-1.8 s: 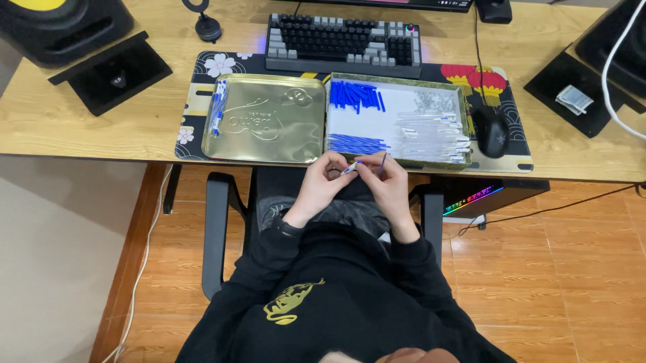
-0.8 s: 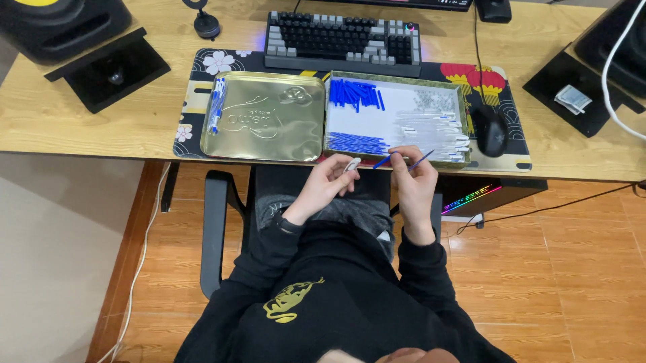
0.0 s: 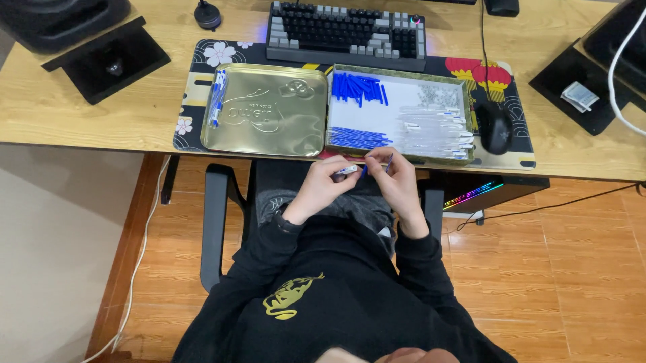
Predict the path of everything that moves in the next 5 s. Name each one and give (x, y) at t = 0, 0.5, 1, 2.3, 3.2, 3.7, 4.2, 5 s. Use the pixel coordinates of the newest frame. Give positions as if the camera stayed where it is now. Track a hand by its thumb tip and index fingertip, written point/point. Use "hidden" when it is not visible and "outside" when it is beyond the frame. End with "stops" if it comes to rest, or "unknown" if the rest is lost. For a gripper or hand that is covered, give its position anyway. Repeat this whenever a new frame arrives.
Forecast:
clear pen barrel with white clip: (346, 171) (331, 157) (330, 156) (327, 150) (320, 172) (300, 163) (372, 128) (399, 105)
blue pen plunger: (365, 168) (365, 160) (376, 142) (371, 79) (379, 95) stops
thin blue ink refill: (389, 163) (405, 158) (397, 145) (359, 61) (338, 107) (350, 163) (409, 117) (405, 107)
thin blue ink refill: hidden hidden hidden hidden hidden (312, 167) (357, 139) (351, 131)
left hand: (359, 175)/(362, 171) (350, 159)/(352, 156) (350, 157)/(352, 152) (341, 150)/(348, 150) (318, 161)/(342, 172) (262, 144)/(288, 153) (337, 154)/(343, 151) (338, 151)/(346, 149)
right hand: (369, 157)/(367, 154) (377, 155)/(379, 150) (371, 145)/(371, 141) (365, 75)/(367, 76) (334, 118)/(331, 126) (324, 180)/(319, 167) (373, 125)/(372, 120) (380, 104)/(375, 97)

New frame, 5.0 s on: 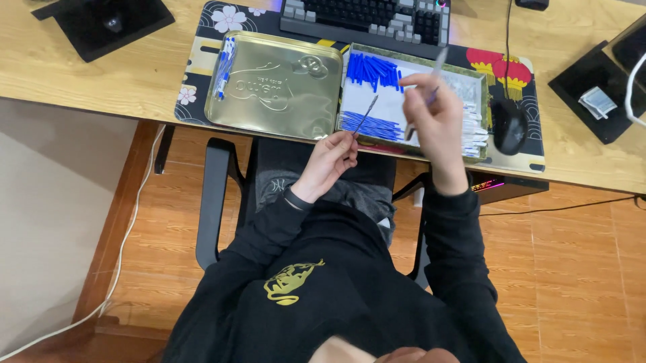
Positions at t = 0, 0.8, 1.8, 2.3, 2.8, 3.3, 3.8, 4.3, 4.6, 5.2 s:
clear pen barrel with white clip: (426, 93) (370, 85) (431, 67) (428, 52) (359, 102) (385, 106) (403, 76) (458, 82) (461, 105) (445, 105)
thin blue ink refill: (432, 96) (370, 91) (432, 71) (427, 49) (360, 106) (372, 103) (398, 76) (460, 78) (451, 97) (456, 97)
thin blue ink refill: (365, 116) (338, 103) (350, 100) (353, 102) (346, 121) (362, 111) hidden hidden hidden hidden
left hand: (350, 135)/(358, 135) (330, 122)/(337, 120) (336, 125)/(342, 125) (338, 127)/(346, 125) (347, 132)/(354, 142) (355, 143)/(368, 148) (359, 144)/(368, 154) (361, 146)/(370, 157) (362, 145)/(371, 156) (345, 131)/(359, 137)
right hand: (405, 89)/(400, 82) (365, 106)/(367, 104) (425, 88)/(431, 91) (419, 61)/(426, 77) (351, 120)/(348, 113) (378, 109)/(382, 112) (403, 91)/(409, 95) (458, 86)/(457, 74) (456, 108)/(456, 109) (457, 109)/(455, 99)

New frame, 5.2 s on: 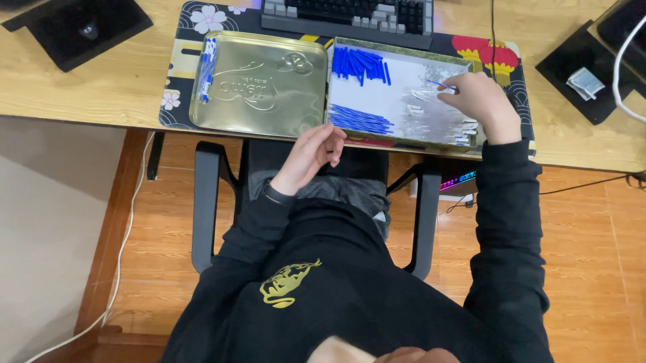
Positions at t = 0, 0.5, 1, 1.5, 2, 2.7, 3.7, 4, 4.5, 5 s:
thin blue ink refill: (442, 86) (451, 93) (441, 102) (432, 118) (423, 132) (424, 152) (396, 150) (393, 155) (375, 160) (370, 168)
clear pen barrel with white clip: hidden hidden hidden hidden (235, 63) (355, 172) (330, 135) (331, 126) (334, 139) (337, 133)
blue pen plunger: hidden hidden hidden hidden hidden (325, 187) (335, 126) (337, 115) (337, 114) (323, 116)
left hand: (330, 127)/(345, 133) (223, 74)/(209, 64) (209, 66)/(204, 65) (206, 66)/(208, 70) (223, 77)/(224, 72) (343, 162)/(359, 154) (324, 128)/(340, 136) (326, 126)/(338, 127) (336, 130)/(338, 122) (339, 133)/(339, 122)
right hand: (443, 97)/(441, 87) (452, 102)/(445, 101) (439, 113)/(433, 108) (428, 127)/(421, 120) (419, 143)/(407, 138) (388, 145)/(377, 152) (385, 143)/(368, 146) (378, 143)/(365, 140) (363, 150)/(350, 141) (354, 154)/(347, 142)

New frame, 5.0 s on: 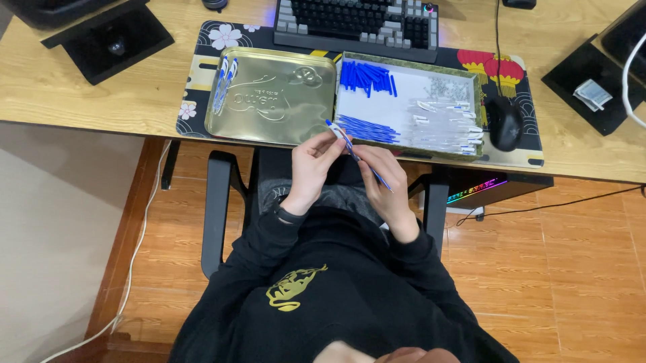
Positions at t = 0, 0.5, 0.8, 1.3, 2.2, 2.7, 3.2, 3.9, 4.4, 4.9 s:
thin blue ink refill: (376, 173) (399, 166) (418, 153) (395, 156) (425, 161) (409, 161) (400, 159) (409, 160) (394, 142) (402, 66)
clear pen barrel with white clip: (343, 140) (353, 154) (359, 154) (357, 161) (370, 175) (355, 168) (349, 166) (335, 156) (330, 152) (327, 148)
blue pen plunger: (330, 124) (346, 144) (363, 147) (369, 156) (388, 162) (377, 162) (372, 158) (368, 153) (365, 143) (391, 78)
left hand: (346, 140)/(345, 130) (358, 157)/(353, 145) (366, 165)/(361, 150) (366, 168)/(364, 150) (373, 179)/(380, 172) (373, 170)/(376, 162) (368, 165)/(370, 161) (355, 150)/(359, 145) (352, 146)/(357, 138) (345, 143)/(354, 139)
right hand: (360, 159)/(353, 148) (378, 156)/(361, 153) (406, 148)/(389, 132) (367, 157)/(365, 150) (399, 156)/(391, 153) (381, 156)/(377, 152) (377, 152)/(372, 148) (378, 156)/(376, 149) (374, 143)/(369, 135) (398, 76)/(398, 76)

